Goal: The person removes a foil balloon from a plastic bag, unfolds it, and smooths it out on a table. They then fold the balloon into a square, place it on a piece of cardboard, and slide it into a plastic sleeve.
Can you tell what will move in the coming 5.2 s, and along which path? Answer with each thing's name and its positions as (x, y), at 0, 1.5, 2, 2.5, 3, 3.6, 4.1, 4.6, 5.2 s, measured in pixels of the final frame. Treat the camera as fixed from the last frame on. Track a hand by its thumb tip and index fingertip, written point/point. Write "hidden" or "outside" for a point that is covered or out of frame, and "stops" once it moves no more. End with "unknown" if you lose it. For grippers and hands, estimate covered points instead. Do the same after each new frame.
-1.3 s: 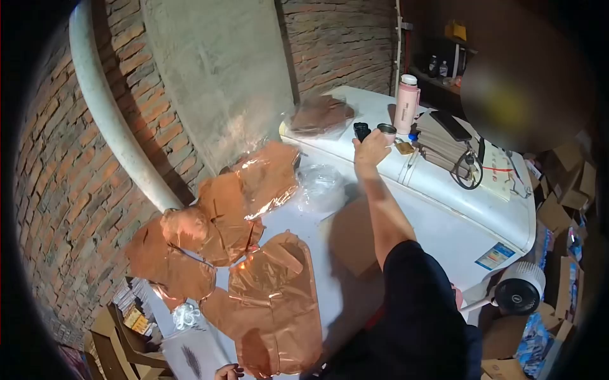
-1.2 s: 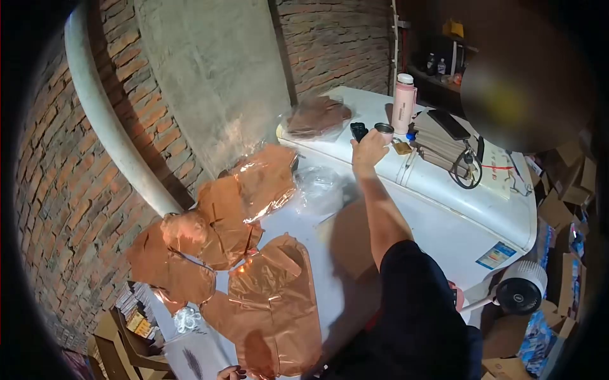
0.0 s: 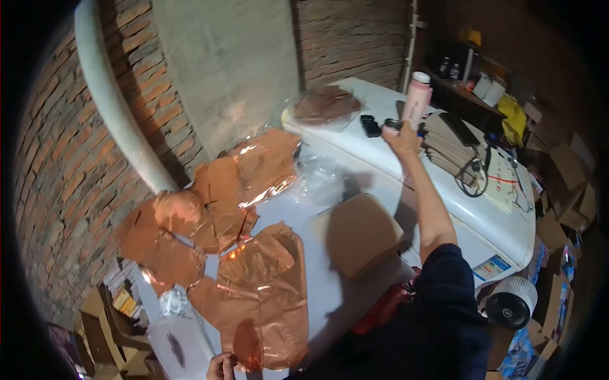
clear plastic bag: (265, 163) (239, 330) (263, 377) (283, 361) (235, 372) outside outside outside outside
bundle of copper foil balloons: (265, 167) (239, 321) (263, 373) (284, 358) (236, 369) outside outside outside outside
left hand: (228, 359)/(230, 354) (179, 335)/(198, 316) outside/(235, 369) outside outside outside outside outside outside
right hand: (384, 133)/(402, 125) (265, 368)/(255, 371) (273, 355)/(261, 333) (292, 339)/(290, 338) outside/(259, 371) outside outside outside outside

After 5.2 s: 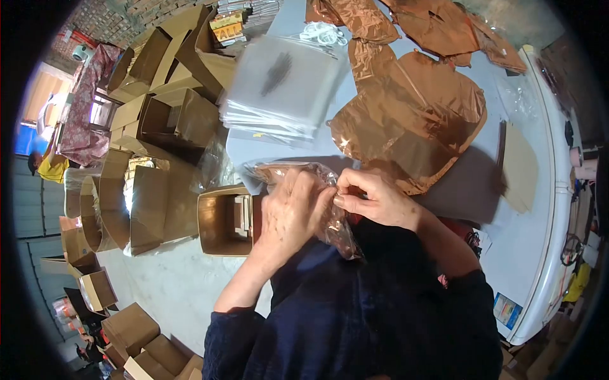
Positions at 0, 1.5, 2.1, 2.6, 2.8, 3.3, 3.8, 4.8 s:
clear plastic bag: (314, 199) (309, 206) (298, 201) (298, 227) (307, 221) (314, 226) (358, 222) (163, 131)
bundle of copper foil balloons: (325, 211) (311, 208) (297, 203) (298, 227) (304, 216) (314, 224) (362, 209) (462, 134)
left hand: (330, 190)/(316, 189) (294, 196)/(297, 190) (333, 229)/(331, 222) (377, 236)/(385, 228) (389, 219)/(393, 207) (422, 248)/(438, 229) (288, 188)/(274, 159) (130, 165)/(145, 167)
right hand: (336, 198)/(345, 194) (358, 243)/(366, 231) (331, 241)/(328, 205) (353, 238)/(342, 221) (375, 231)/(357, 218) (381, 225)/(365, 211) (385, 225)/(374, 205) (502, 154)/(495, 136)

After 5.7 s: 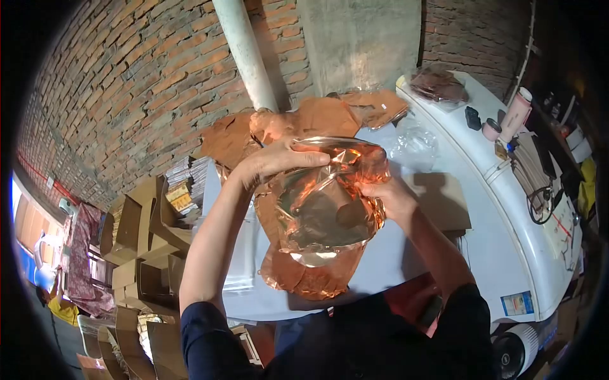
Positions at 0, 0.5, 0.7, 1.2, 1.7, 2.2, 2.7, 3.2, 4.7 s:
bundle of copper foil balloons: (328, 195) (329, 148) (312, 132) (307, 114) (312, 114) (301, 120) (286, 144) (295, 187) (357, 101)
left hand: (329, 157)/(332, 149) (313, 117)/(310, 113) (303, 96)/(304, 94) (294, 78)/(287, 79) (292, 73)/(281, 76) (298, 78)/(299, 69) (268, 86)/(283, 66) (272, 139)/(257, 136) (313, 143)/(316, 131)
right hand: (356, 182)/(352, 172) (350, 144)/(341, 138) (348, 127)/(338, 118) (357, 108)/(347, 102) (367, 112)/(355, 101) (313, 118)/(317, 87) (342, 151)/(341, 150) (370, 180)/(364, 174) (354, 138)/(355, 135)

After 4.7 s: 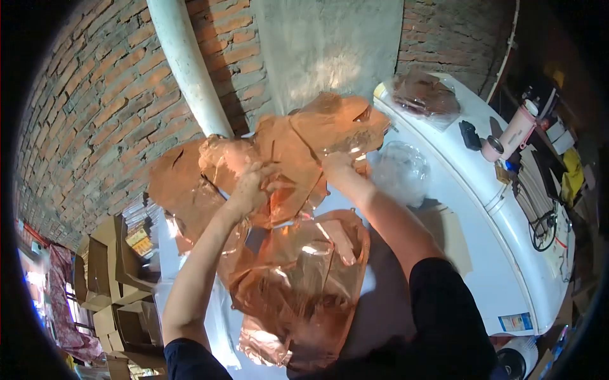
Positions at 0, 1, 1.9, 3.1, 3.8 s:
bundle of copper foil balloons: (333, 131) (325, 149) stops
copper foil balloon: (300, 285) (296, 304) (294, 355) (295, 337) (293, 357)
left hand: (277, 186)/(279, 169) (263, 324)/(247, 298) (259, 351)/(232, 316) (296, 369)/(300, 362) outside
right hand: (327, 168)/(328, 162) (316, 250)/(311, 248) (288, 279)/(280, 253) (316, 369)/(311, 356) (341, 371)/(333, 374)

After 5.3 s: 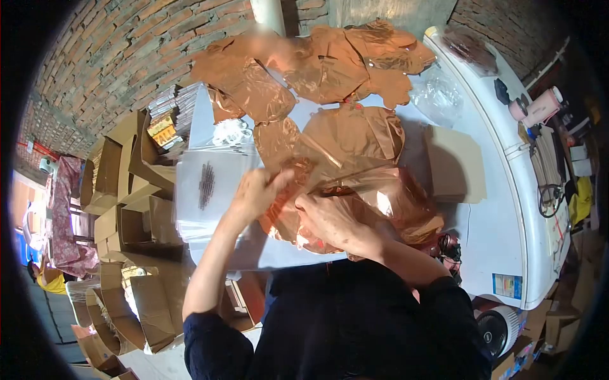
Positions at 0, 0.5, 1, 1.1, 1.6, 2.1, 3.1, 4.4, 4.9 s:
copper foil balloon: (347, 180) (344, 178) (340, 185) (339, 189) (334, 197) (321, 179) (317, 188) (326, 184) (324, 189)
left hand: (286, 176)/(277, 179) (326, 234)/(309, 199) (306, 242)/(313, 232) (277, 237)/(281, 229) (253, 238)/(254, 237) (273, 232)/(268, 226) (276, 237)/(271, 223) (296, 244)/(290, 233) (292, 249)/(283, 232)
right hand: (301, 212)/(304, 207) (315, 217)/(315, 209) (355, 223)/(355, 214) (365, 217)/(364, 209) (409, 153)/(406, 148) (359, 105)/(361, 105) (364, 157)/(355, 142) (331, 268)/(326, 255) (348, 266)/(345, 248)

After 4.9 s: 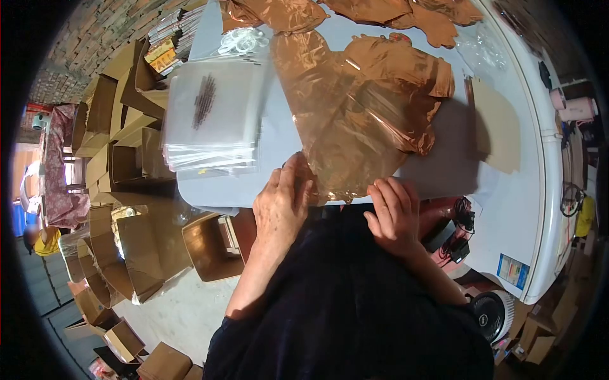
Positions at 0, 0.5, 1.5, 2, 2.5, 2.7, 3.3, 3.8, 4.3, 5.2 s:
copper foil balloon: (357, 112) (355, 118) (360, 113) (364, 110) (369, 108) (368, 107) (356, 104) (371, 109) (357, 108) (352, 112)
left hand: (307, 183)/(298, 160) (316, 191)/(311, 172) (309, 189)/(314, 169) (317, 189)/(322, 168) (318, 189)/(323, 171) (318, 188)/(324, 172) (318, 188)/(323, 174) (318, 188)/(323, 172) (318, 188)/(322, 172) (299, 195)/(311, 184)
right hand: (372, 213)/(373, 189) (364, 216)/(364, 198) (399, 175)/(396, 162) (409, 162)/(409, 143) (406, 147)/(412, 128) (401, 130)/(409, 105) (363, 156)/(362, 147) (479, 76)/(471, 73) (369, 156)/(364, 145) (358, 200)/(352, 187)

